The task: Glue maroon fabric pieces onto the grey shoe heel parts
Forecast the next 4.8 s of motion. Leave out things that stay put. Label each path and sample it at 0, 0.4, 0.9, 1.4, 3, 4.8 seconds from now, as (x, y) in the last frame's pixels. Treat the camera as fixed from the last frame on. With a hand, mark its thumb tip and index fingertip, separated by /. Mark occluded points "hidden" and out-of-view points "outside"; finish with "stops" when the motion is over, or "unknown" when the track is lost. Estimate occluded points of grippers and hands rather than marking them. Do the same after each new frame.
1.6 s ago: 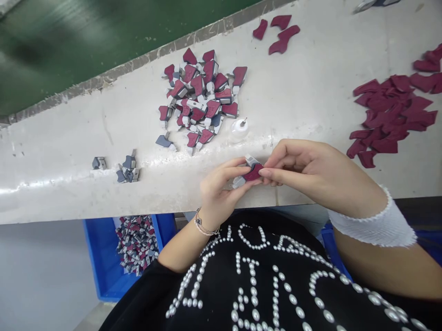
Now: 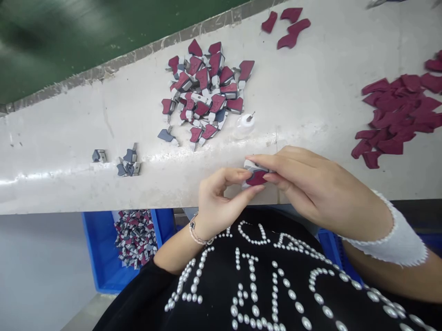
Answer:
grey shoe heel part: (254, 173) (246, 196) (233, 204) (224, 224) hidden (136, 92)
maroon fabric piece: (256, 179) (248, 202) hidden hidden hidden (135, 89)
clear glue bottle: (245, 122) (245, 122) (245, 122) (245, 122) (238, 129) hidden
left hand: (264, 192)/(249, 179) (271, 207)/(259, 195) (272, 205)/(261, 200) (269, 224)/(259, 215) (128, 131)/(133, 127) (270, 202)/(264, 178)
right hand: (270, 178)/(247, 164) (274, 193)/(237, 189) (270, 195)/(249, 184) (268, 208)/(254, 205) (229, 137)/(233, 128) (343, 207)/(336, 158)

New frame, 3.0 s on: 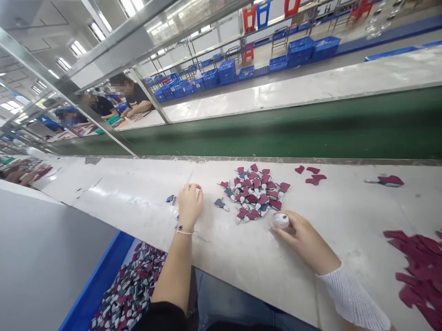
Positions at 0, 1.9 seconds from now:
clear glue bottle: (280, 222) (362, 267)
left hand: (205, 192)/(208, 191) (306, 294)/(300, 271)
right hand: (273, 225)/(274, 219) (347, 290)/(340, 260)

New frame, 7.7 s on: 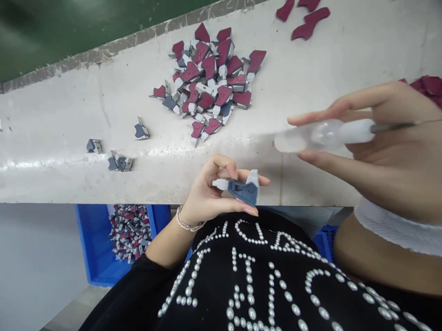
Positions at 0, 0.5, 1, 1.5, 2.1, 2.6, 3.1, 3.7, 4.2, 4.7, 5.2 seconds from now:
clear glue bottle: (325, 136) (268, 129) stops
grey shoe heel part: (242, 190) (245, 171) (253, 177) (255, 179) (258, 167) (261, 167) (262, 167) (264, 170) (253, 168) (258, 186) (256, 180)
maroon fabric piece: hidden hidden (391, 35) (375, 42) (268, 176) (268, 170) (268, 170) (269, 177) (255, 172) (260, 193) (257, 187)
left hand: (259, 215)/(232, 180) (257, 181)/(245, 167) (269, 187)/(252, 173) (278, 187)/(250, 172) (264, 174)/(258, 164) (271, 178)/(266, 164) (272, 182)/(268, 167) (270, 184)/(270, 171) (258, 181)/(253, 164) (269, 201)/(244, 196) (268, 194)/(257, 193)
right hand: (294, 147)/(308, 118) (360, 108)/(366, 90) (379, 75)/(411, 69) (353, 49)/(358, 64) (274, 183)/(276, 188) (272, 163)/(277, 175) (273, 159)/(264, 163) (267, 158)/(269, 176) (263, 168)/(252, 166) (275, 189)/(237, 180) (266, 186)/(240, 174)

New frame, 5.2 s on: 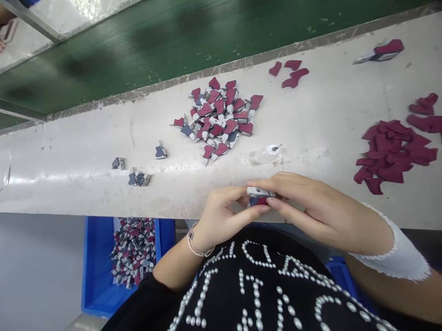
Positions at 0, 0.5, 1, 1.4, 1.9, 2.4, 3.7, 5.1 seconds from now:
grey shoe heel part: (260, 195) (264, 198) (263, 198) (262, 195) (260, 194) (260, 194) (260, 194) (173, 154)
maroon fabric piece: (261, 200) hidden hidden hidden hidden hidden hidden (175, 155)
left hand: (270, 208)/(261, 207) (265, 207)/(264, 205) (268, 206)/(264, 217) (263, 203)/(265, 210) (265, 203)/(270, 201) (263, 203)/(266, 192) (264, 204)/(265, 198) (158, 150)/(172, 141)
right hand: (269, 200)/(246, 189) (269, 205)/(250, 196) (270, 205)/(250, 197) (268, 203)/(247, 189) (271, 203)/(250, 196) (267, 197)/(255, 188) (265, 198)/(250, 190) (264, 155)/(259, 142)

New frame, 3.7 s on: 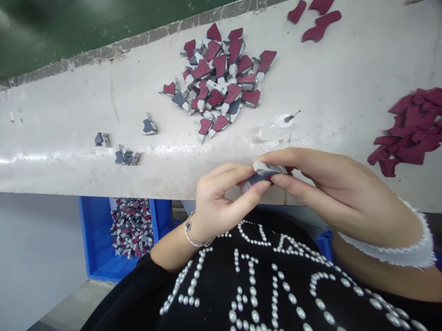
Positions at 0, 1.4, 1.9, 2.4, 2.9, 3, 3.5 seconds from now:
clear glue bottle: (277, 126) (279, 133) (332, 128) (428, 118) outside outside (402, 160)
grey shoe heel part: (264, 174) (160, 126) (151, 117) (150, 112) stops
maroon fabric piece: hidden (164, 128) (152, 115) (148, 111) stops
grey shoe heel part: (131, 158) (131, 158) (131, 158) (144, 159) (252, 149) (259, 156) (266, 170)
left hand: (269, 185)/(270, 179) (138, 117)/(158, 108) (145, 113)/(142, 111) (152, 161)/(157, 156) (274, 161)/(258, 145) (286, 169)/(262, 137) (282, 188)/(268, 169)
right hand: (273, 178)/(254, 169) (272, 128)/(265, 115) unknown

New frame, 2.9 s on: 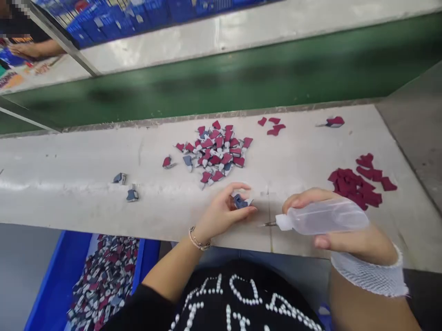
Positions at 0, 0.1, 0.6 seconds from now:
clear glue bottle: (323, 218) (319, 223) (301, 216)
grey shoe heel part: (240, 201) (245, 207) (250, 219)
left hand: (255, 212)/(245, 199) (264, 219)/(248, 193) (262, 235)/(252, 218)
right hand: (315, 244)/(294, 213) (295, 239)/(290, 214) (275, 223)/(282, 211)

